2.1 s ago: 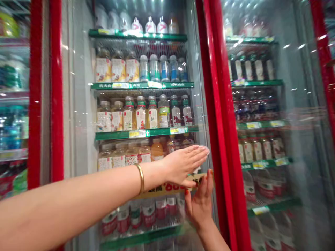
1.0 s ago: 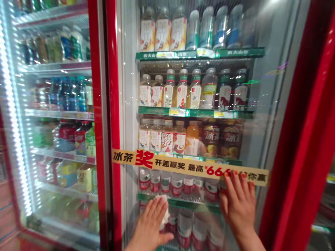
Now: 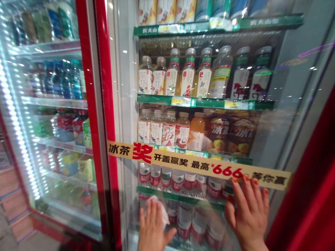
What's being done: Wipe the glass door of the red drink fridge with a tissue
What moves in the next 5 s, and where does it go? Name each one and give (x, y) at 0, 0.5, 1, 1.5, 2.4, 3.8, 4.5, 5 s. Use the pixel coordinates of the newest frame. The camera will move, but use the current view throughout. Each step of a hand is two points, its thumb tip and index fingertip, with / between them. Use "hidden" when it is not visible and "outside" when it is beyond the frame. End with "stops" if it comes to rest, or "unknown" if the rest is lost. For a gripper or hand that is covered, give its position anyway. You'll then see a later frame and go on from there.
white tissue: (159, 211) (145, 209) (137, 198) (136, 191) (135, 179) (184, 229) (196, 178) (188, 168)
left hand: (175, 225)/(160, 203) (165, 215)/(146, 198) (162, 204)/(143, 186) unknown
right hand: (228, 196)/(235, 184) (227, 196)/(235, 184) (227, 196)/(235, 184) (229, 197)/(237, 186) (228, 197)/(237, 185) (188, 248)/(201, 216) (176, 202)/(193, 178) (166, 196)/(181, 169)

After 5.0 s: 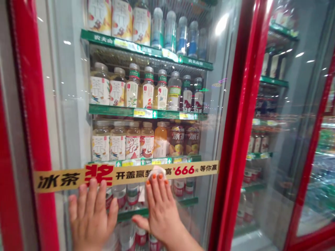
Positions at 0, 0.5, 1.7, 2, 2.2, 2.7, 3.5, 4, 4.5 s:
white tissue: (154, 178) (167, 171) (173, 204) (201, 214) (179, 197) (192, 173) (184, 188) (179, 178) (170, 187)
right hand: (133, 216)/(147, 181) (144, 202)/(160, 172) (145, 228)/(170, 202) (179, 223)/(202, 212) (157, 214)/(181, 193) (165, 187)/(189, 171) (163, 208)/(176, 185) (158, 199)/(177, 174) (150, 214)/(164, 185)

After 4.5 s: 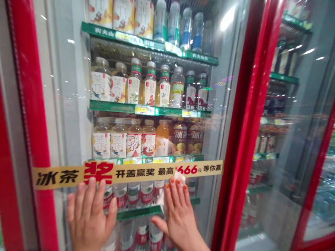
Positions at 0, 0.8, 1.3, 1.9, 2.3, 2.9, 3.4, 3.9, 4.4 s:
white tissue: (172, 187) (187, 124) (213, 151) (196, 153) (214, 163) (186, 165) (181, 173) (178, 173) (169, 193)
right hand: (150, 215)/(166, 185) (160, 141)/(186, 119) (191, 160)/(216, 146) (166, 170)/(195, 154) (188, 170)/(215, 160) (156, 184)/(183, 160) (152, 195)/(177, 170) (155, 197)/(175, 172) (140, 213)/(168, 188)

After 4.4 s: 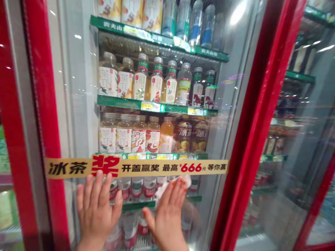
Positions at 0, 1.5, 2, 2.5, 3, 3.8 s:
white tissue: (173, 188) (186, 218) (176, 194) (169, 192) (148, 195) (171, 173)
left hand: (120, 189)/(110, 176) (120, 191)/(110, 178) (120, 189)/(110, 176) (116, 214)/(109, 205) (115, 218)/(109, 209) (105, 224)/(90, 217)
right hand: (144, 205)/(172, 183) (156, 230)/(181, 218) (150, 209)/(175, 191) (148, 208)/(167, 188) (129, 221)/(143, 189) (145, 194)/(164, 172)

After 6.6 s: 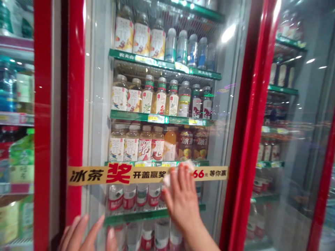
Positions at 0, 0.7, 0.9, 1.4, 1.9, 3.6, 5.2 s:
white tissue: (179, 172) (200, 134) (164, 142) (108, 140) (83, 134) (202, 184) (191, 202)
right hand: (169, 186)/(175, 167) (183, 146)/(197, 129) (160, 161)/(161, 140) (109, 155)/(101, 134) (91, 142)/(71, 126) (182, 194)/(199, 182) (173, 211)/(193, 197)

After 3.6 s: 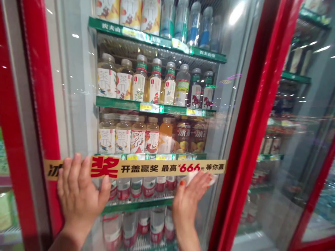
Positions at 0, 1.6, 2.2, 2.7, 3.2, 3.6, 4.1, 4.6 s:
white tissue: (198, 179) (186, 198) (185, 201) (145, 173) (171, 181) (167, 203) (202, 208) (195, 204)
right hand: (176, 189)/(194, 177) (166, 206)/(188, 193) (175, 212)/(190, 192) (133, 193)/(149, 165) (150, 205)/(170, 176) (157, 212)/(166, 197) (184, 209)/(200, 198) (178, 209)/(194, 196)

